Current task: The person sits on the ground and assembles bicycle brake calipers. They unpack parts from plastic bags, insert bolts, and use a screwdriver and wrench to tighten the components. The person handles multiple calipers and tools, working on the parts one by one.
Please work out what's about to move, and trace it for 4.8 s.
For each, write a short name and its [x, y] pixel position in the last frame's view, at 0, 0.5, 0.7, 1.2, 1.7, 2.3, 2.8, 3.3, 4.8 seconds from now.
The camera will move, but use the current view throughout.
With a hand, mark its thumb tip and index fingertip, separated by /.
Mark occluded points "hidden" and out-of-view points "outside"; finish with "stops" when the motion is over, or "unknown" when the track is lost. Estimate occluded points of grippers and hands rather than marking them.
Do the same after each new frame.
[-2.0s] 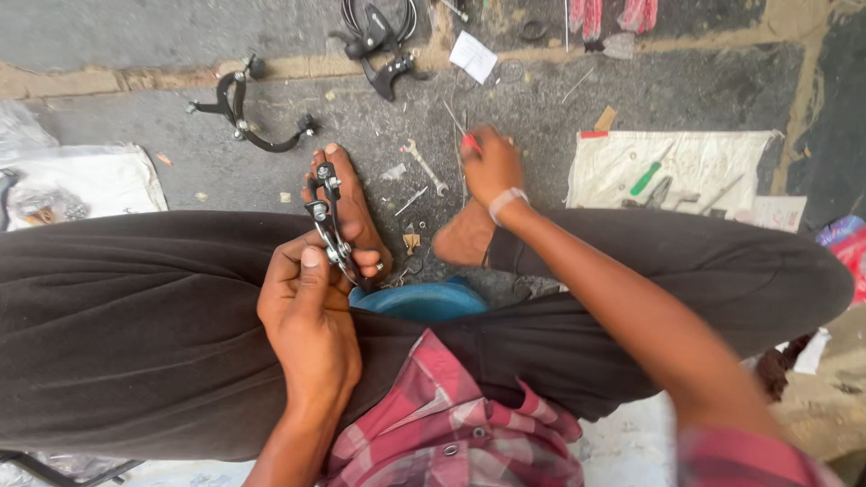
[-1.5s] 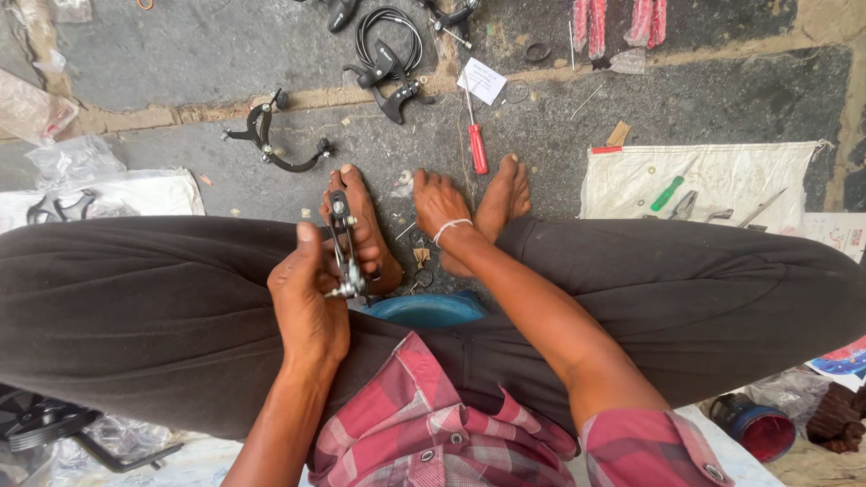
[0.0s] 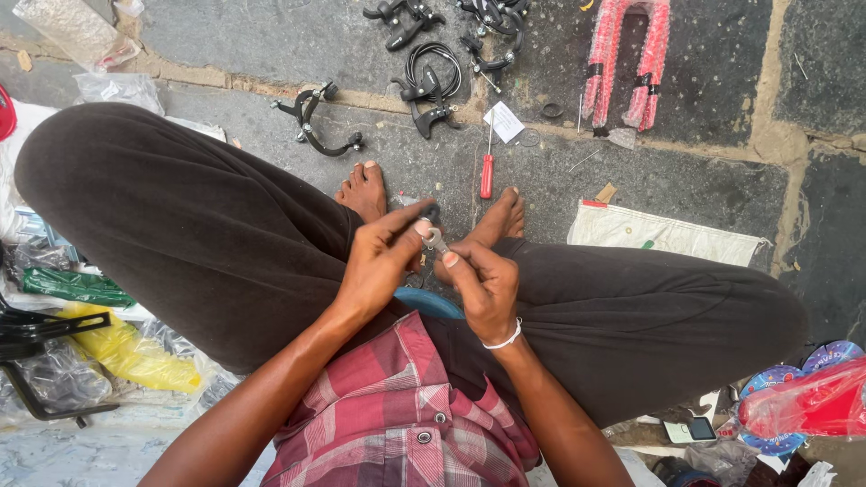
small steel wrench: [440, 246] [438, 242] [452, 278] [500, 293] [434, 295] [452, 287] [482, 264] [432, 334] [432, 317]
black brake caliper: [424, 230] [428, 225] [444, 257] [385, 258] [426, 278] [428, 267] [396, 279] [419, 313] [409, 357]
left hand: [424, 227]/[432, 202] [430, 240]/[432, 203] [440, 275]/[452, 228] [400, 292]/[412, 253] [425, 293]/[435, 271] [403, 254]/[436, 241] [452, 327]/[440, 282] [397, 275]/[423, 311] [406, 287]/[433, 319]
right hand: [451, 255]/[444, 253] [444, 260]/[435, 259] [456, 290]/[446, 287] [501, 314]/[497, 304] [451, 310]/[445, 290] [463, 305]/[454, 294] [500, 296]/[491, 268] [456, 317]/[431, 286] [447, 323]/[434, 298]

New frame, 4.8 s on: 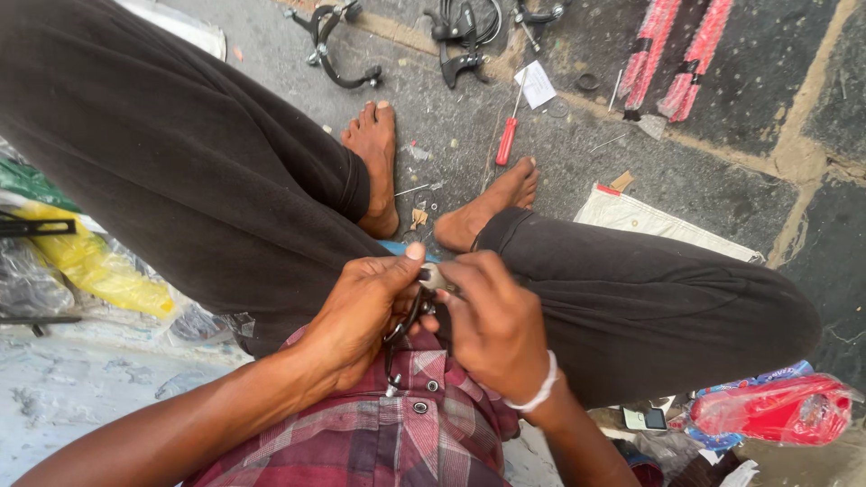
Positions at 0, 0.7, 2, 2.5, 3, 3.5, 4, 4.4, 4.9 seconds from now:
small steel wrench: [440, 281] [449, 287] [485, 270] [451, 275] [470, 273] [459, 269] [486, 285] [465, 291] [469, 285]
black brake caliper: [409, 318] [406, 319] [418, 299] [417, 304] [420, 299] [412, 295] [421, 302] [421, 315] [429, 314]
left hand: [417, 245]/[439, 283] [418, 244]/[442, 277] [420, 243]/[449, 265] [422, 247]/[450, 271] [428, 242]/[453, 271] [419, 241]/[444, 271] [428, 245]/[446, 275] [448, 251]/[454, 300] [453, 258]/[459, 301]
right hand: [456, 290]/[449, 261] [441, 290]/[448, 277] [500, 285]/[491, 271] [484, 277]/[475, 259] [504, 277]/[496, 264] [485, 275]/[491, 265] [497, 287]/[507, 280] [481, 294]/[485, 275] [486, 289]/[497, 274]

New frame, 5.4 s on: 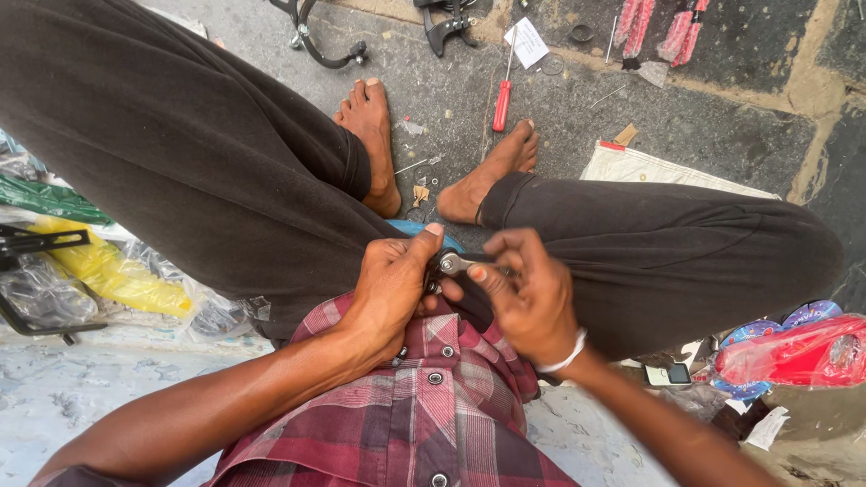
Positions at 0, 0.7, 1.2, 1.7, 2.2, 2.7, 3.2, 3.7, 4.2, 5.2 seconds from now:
small steel wrench: [467, 266] [461, 246] [422, 245] [450, 281] [451, 270] [451, 258] [464, 256] [476, 261] [469, 269] [477, 248]
black brake caliper: [430, 281] [359, 290] [388, 279] [421, 284] [422, 291] [423, 298] [430, 291] [428, 289] [425, 294] [427, 280]
left hand: [435, 227]/[453, 268] [360, 216]/[394, 263] [387, 237]/[405, 269] [416, 233]/[429, 277] [431, 239]/[444, 272] [413, 216]/[443, 262] [427, 257]/[440, 249] [424, 246]/[450, 253] [425, 221]/[449, 260] [419, 221]/[448, 257]
right hand: [471, 268]/[491, 249] [453, 259]/[441, 262] [444, 264]/[424, 257] [460, 295]/[466, 308] [463, 267]/[463, 250] [441, 274]/[455, 260] [455, 265]/[465, 255] [453, 261]/[461, 250] [447, 272]/[455, 257] [494, 264]/[485, 247]

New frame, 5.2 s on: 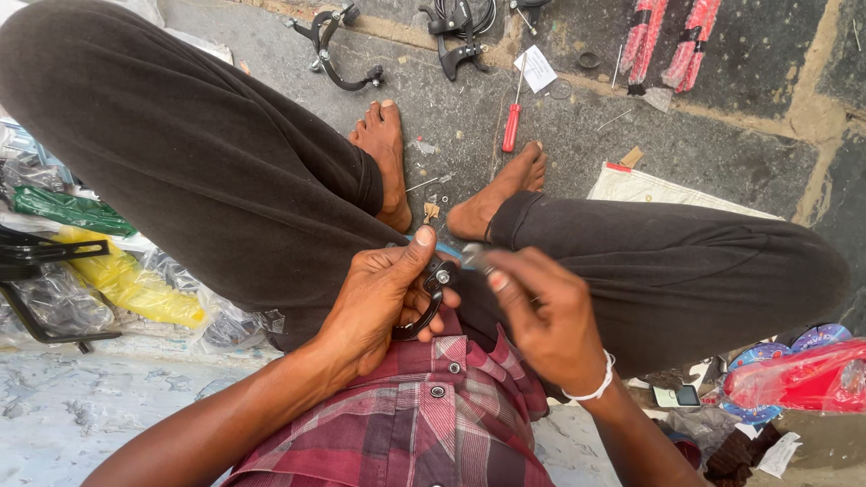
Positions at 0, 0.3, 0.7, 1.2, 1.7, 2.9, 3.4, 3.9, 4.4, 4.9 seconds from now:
small steel wrench: [480, 261] [471, 274] [453, 293] [459, 284] [474, 263] [461, 282] [459, 275] [448, 291] [459, 281] [457, 281]
right hand: [496, 277]/[488, 260] [492, 278]/[470, 266] [480, 309]/[480, 302] [495, 285]/[474, 273] [508, 283]/[499, 267] [482, 286]/[477, 274] [481, 274]/[466, 261] [465, 301]/[455, 305] [480, 283]/[487, 275] [477, 285]/[491, 276]

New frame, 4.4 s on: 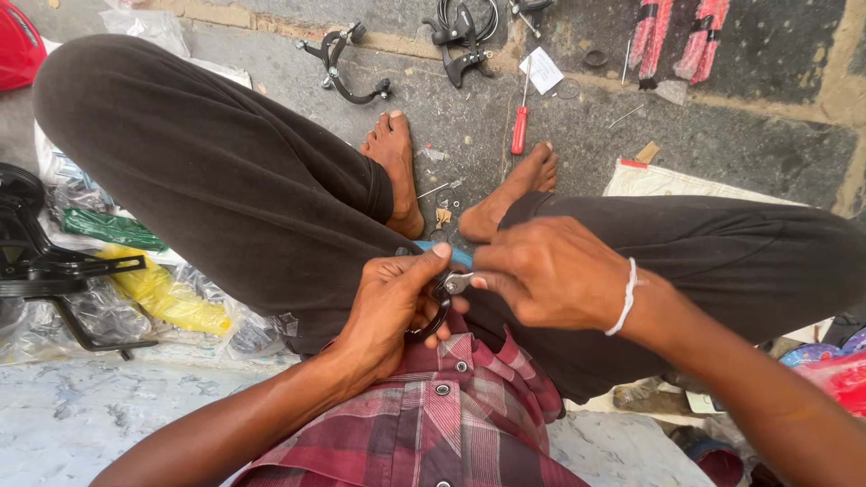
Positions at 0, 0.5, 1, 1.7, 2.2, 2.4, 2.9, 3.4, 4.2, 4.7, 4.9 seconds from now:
small steel wrench: [464, 281] [464, 281] [473, 285] [596, 90] [548, 104] [630, 86] outside outside outside outside outside
black brake caliper: [437, 300] [438, 303] [443, 297] [471, 110] [490, 97] outside [268, 32] outside outside stops
left hand: [440, 246]/[461, 280] [439, 249]/[460, 284] [440, 244]/[466, 270] outside/[439, 10] outside outside [310, 45]/[295, 35] outside [423, 11]/outside outside outside
right hand: [484, 283]/[492, 274] [484, 284]/[498, 275] [485, 283]/[498, 281] [571, 111]/[582, 113] [533, 115]/[534, 101] [642, 39]/[633, 38] outside outside outside outside outside

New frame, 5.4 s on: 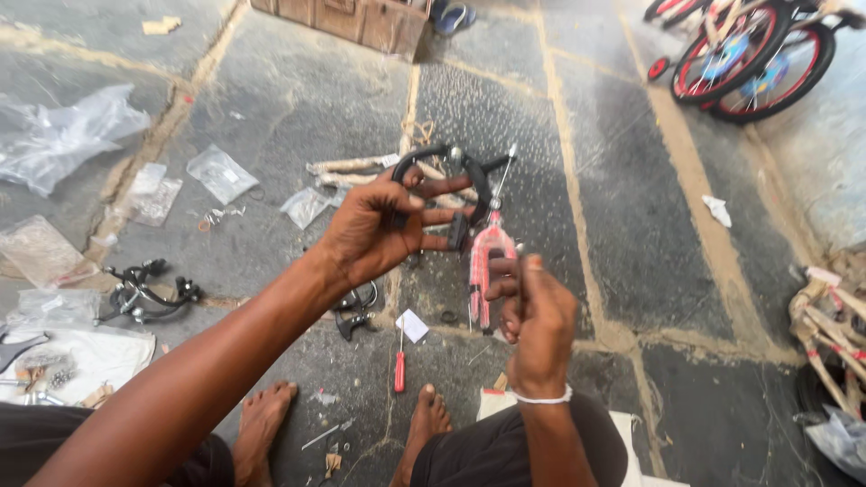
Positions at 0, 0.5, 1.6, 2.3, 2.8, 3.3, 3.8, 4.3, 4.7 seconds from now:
small steel wrench: [521, 277] [424, 244] [374, 286] [393, 316] [383, 313] [445, 282] [450, 283] [455, 267] [484, 266]
black brake caliper with long bolt: [447, 183] [354, 238] [321, 284] [300, 306] [304, 311] [330, 316] [339, 321] [339, 321] [324, 308]
left hand: [413, 207]/[425, 184] [322, 239]/[378, 194] [335, 305]/[347, 265] [289, 251]/[341, 283] [297, 252]/[353, 288] [326, 279]/[382, 288] [327, 282]/[388, 277] [347, 313]/[382, 297] [335, 330]/[369, 275]
right hand: [531, 263]/[495, 268] [427, 259]/[416, 275] [383, 311]/[375, 304] [382, 318]/[387, 296] [380, 315]/[378, 296] [398, 290]/[424, 249] [406, 288]/[430, 253] [434, 270]/[429, 264] [474, 259]/[480, 231]

